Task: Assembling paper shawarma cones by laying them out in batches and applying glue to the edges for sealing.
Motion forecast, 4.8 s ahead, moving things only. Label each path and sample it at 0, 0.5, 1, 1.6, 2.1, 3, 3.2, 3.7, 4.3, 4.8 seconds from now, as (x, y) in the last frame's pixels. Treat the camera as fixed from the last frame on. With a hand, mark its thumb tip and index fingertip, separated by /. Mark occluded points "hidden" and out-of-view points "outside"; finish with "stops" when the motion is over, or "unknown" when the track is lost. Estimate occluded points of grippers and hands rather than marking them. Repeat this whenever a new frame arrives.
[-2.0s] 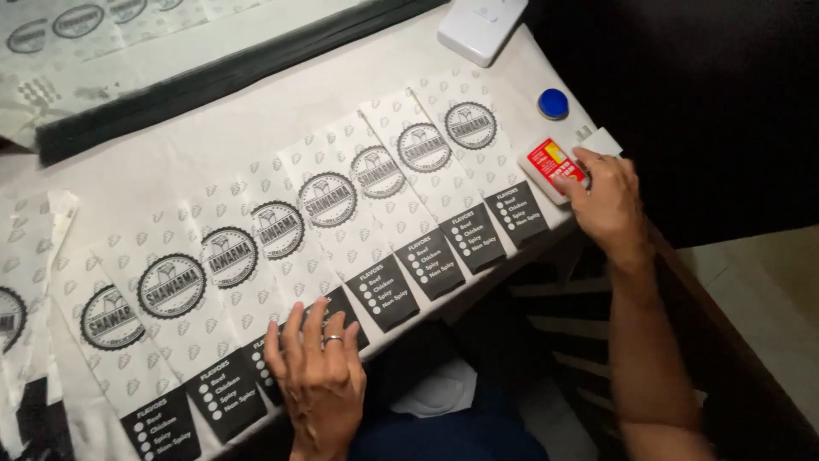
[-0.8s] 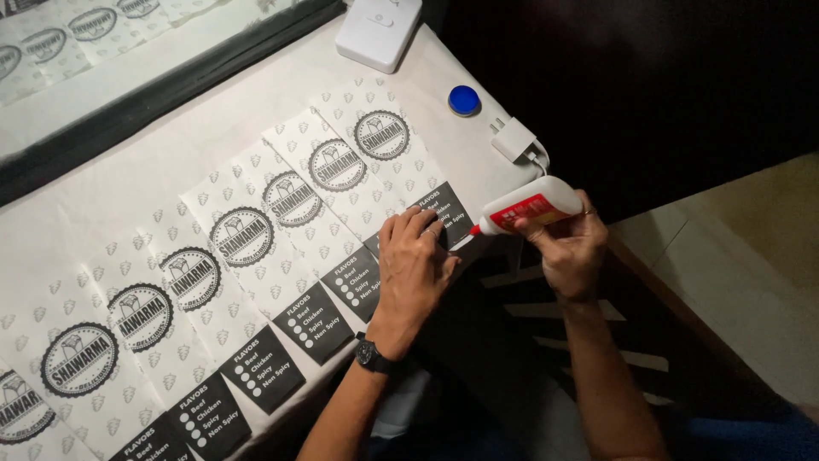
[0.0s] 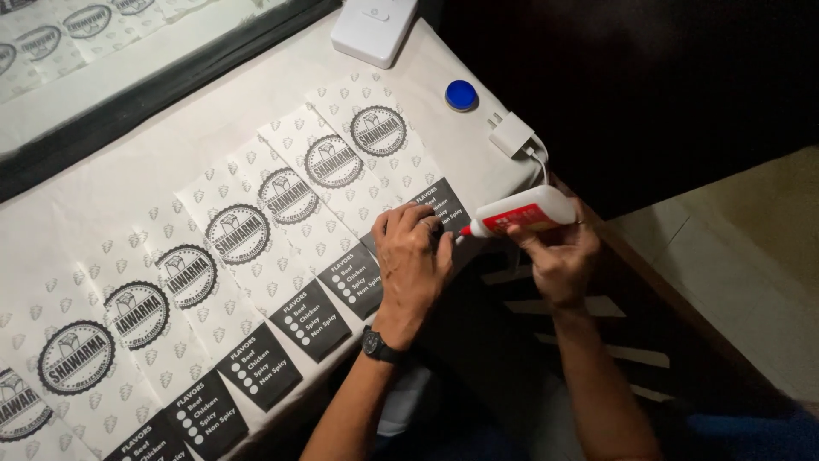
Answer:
white glue bottle with red label and nozzle: (522, 215) (521, 214) (561, 212) (463, 255) (471, 255) (493, 240) (475, 247) (495, 244) (420, 289) (450, 271)
left hand: (450, 234)/(439, 227) (428, 231)/(438, 227) (412, 234)/(415, 231) (418, 292)/(408, 258) (421, 288)/(409, 258) (396, 265)/(409, 262) (395, 263)/(409, 263) (370, 296)/(366, 296) (379, 319)/(368, 289) (377, 301)/(371, 292)
right hand: (496, 232)/(540, 204) (498, 230)/(538, 205) (547, 223)/(579, 200) (446, 275)/(468, 252) (458, 271)/(482, 250) (478, 257)/(510, 235) (457, 266)/(493, 236) (479, 261)/(519, 233) (425, 319)/(434, 287) (441, 296)/(463, 275)

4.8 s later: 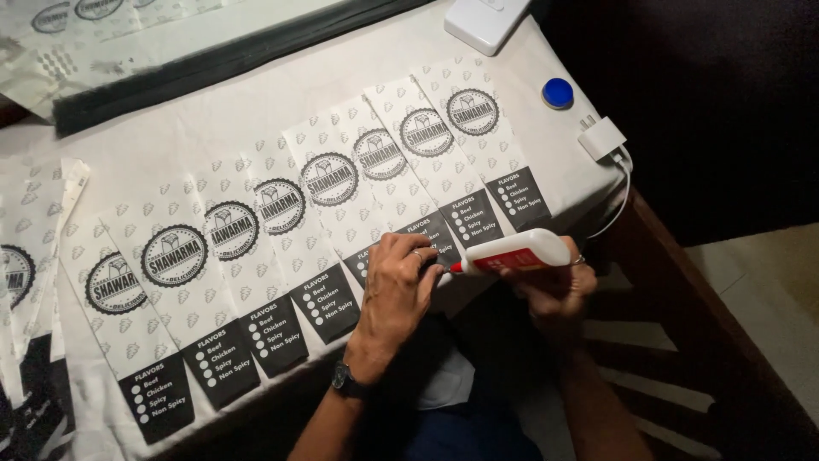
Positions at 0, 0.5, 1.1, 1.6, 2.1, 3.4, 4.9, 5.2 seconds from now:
white glue bottle with red label and nozzle: (514, 255) (537, 243) (449, 279) (481, 269) (487, 265) (423, 292) (329, 331) (368, 311)
left hand: (440, 267)/(436, 258) (421, 261)/(434, 260) (398, 319)/(390, 287) (392, 300)/(387, 288) (371, 298)/(387, 290) (346, 338)/(339, 313) (283, 365)/(287, 343) (296, 361)/(287, 342)
right hand: (500, 277)/(528, 261) (518, 259)/(553, 239) (431, 298)/(457, 275) (464, 284)/(495, 266) (476, 282)/(502, 264) (457, 275)/(451, 290) (333, 349)/(344, 327) (372, 327)/(382, 310)

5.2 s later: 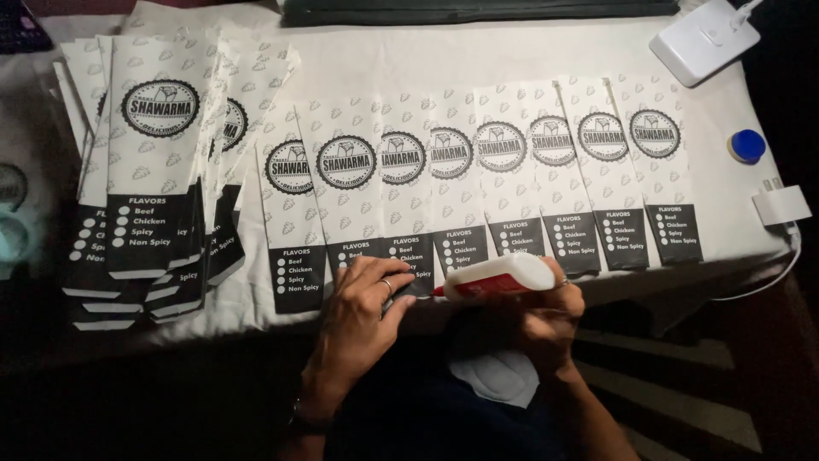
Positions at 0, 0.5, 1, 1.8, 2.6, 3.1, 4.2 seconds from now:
white glue bottle with red label and nozzle: (496, 279) (459, 287) (457, 284) (438, 285) (425, 281) (328, 287) (387, 278)
left hand: (413, 298)/(413, 278) (396, 287)/(413, 280) (367, 300)/(364, 286) (361, 297)/(365, 285) (302, 285)/(303, 278) (292, 312)/(303, 281) (265, 297)/(299, 279)
right hand: (498, 294)/(508, 283) (454, 305)/(477, 284) (475, 307)/(487, 296) (446, 306)/(461, 286) (431, 298)/(451, 280) (340, 308)/(347, 273) (394, 298)/(407, 286)

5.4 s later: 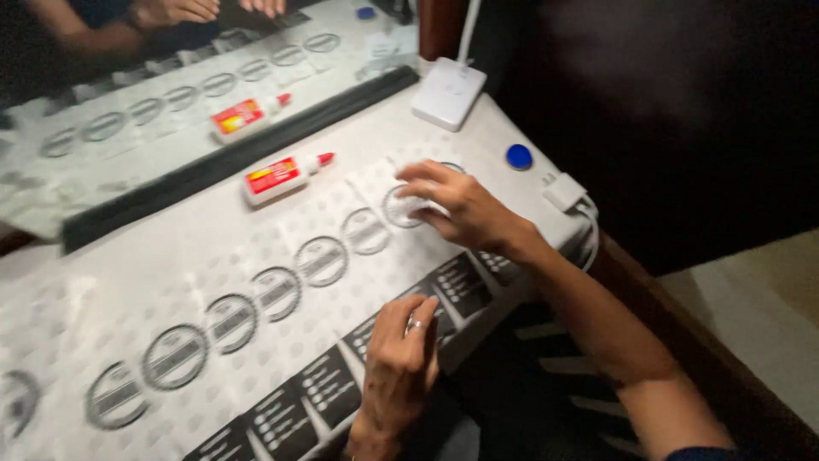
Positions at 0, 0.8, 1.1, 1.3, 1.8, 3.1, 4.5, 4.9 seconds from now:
left hand: (426, 320)/(433, 299) (498, 283)/(500, 266) (495, 277)/(496, 265) (497, 270)/(494, 273) (485, 272)/(491, 266) (464, 310)/(461, 305) (442, 334)/(435, 320) (428, 346)/(425, 335)
right hand: (412, 214)/(400, 197) (526, 270)/(519, 257) (527, 262)/(518, 255) (519, 255)/(520, 258) (510, 251)/(517, 239) (511, 288)/(490, 288) (488, 281)/(476, 272) (472, 329)/(449, 321)

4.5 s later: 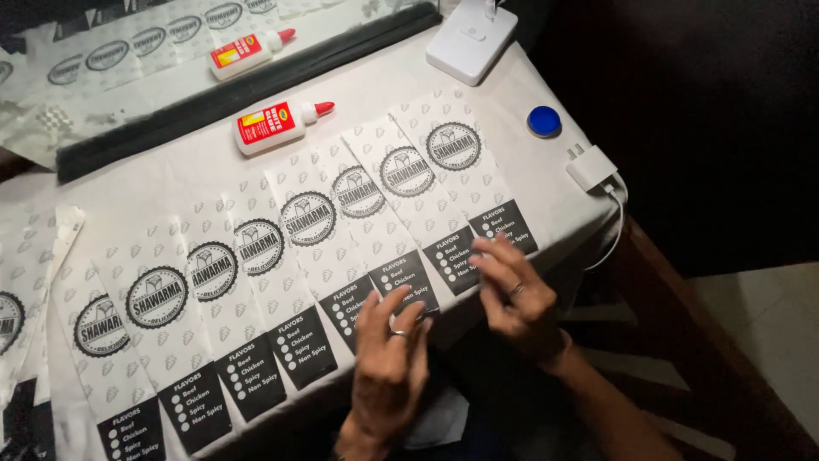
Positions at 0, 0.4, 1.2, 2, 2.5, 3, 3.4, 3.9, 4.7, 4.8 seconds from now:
left hand: (426, 321)/(419, 307) (411, 332)/(408, 320) (410, 329)/(407, 321) (413, 334)/(411, 325) (406, 328)/(405, 321) (404, 315)/(396, 326) (393, 322)/(391, 315) (397, 319)/(397, 310) stops
right hand: (486, 270)/(473, 260) (460, 320)/(437, 307) (440, 311)/(442, 309) (453, 309)/(435, 306) (440, 309)/(436, 306) (432, 299)/(442, 295) (435, 289)/(434, 289) (428, 292)/(428, 284) (421, 303)/(430, 284) (433, 298)/(432, 283)

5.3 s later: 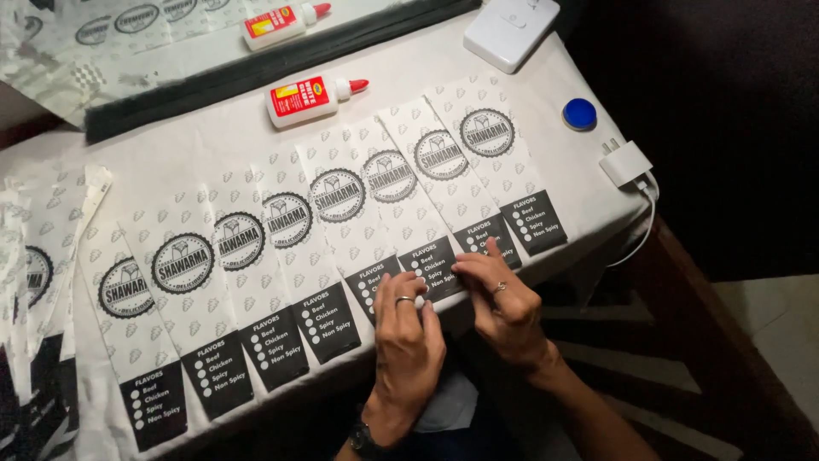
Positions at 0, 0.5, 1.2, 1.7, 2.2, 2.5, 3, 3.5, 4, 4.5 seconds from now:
left hand: (421, 301)/(425, 291) (391, 341)/(381, 322) (382, 327)/(380, 330) (381, 328)/(368, 323) (375, 324)/(370, 312) (377, 324)/(370, 309) (333, 369)/(323, 353) (325, 374)/(324, 363) (323, 352)/(316, 369) (303, 353)/(310, 349)
right hand: (468, 275)/(458, 268) (430, 333)/(404, 311) (417, 313)/(419, 313) (410, 301)/(409, 295) (417, 297)/(408, 296) (409, 302)/(405, 290) (385, 358)/(358, 337) (374, 362)/(356, 348) (349, 339)/(359, 349) (361, 330)/(347, 331)

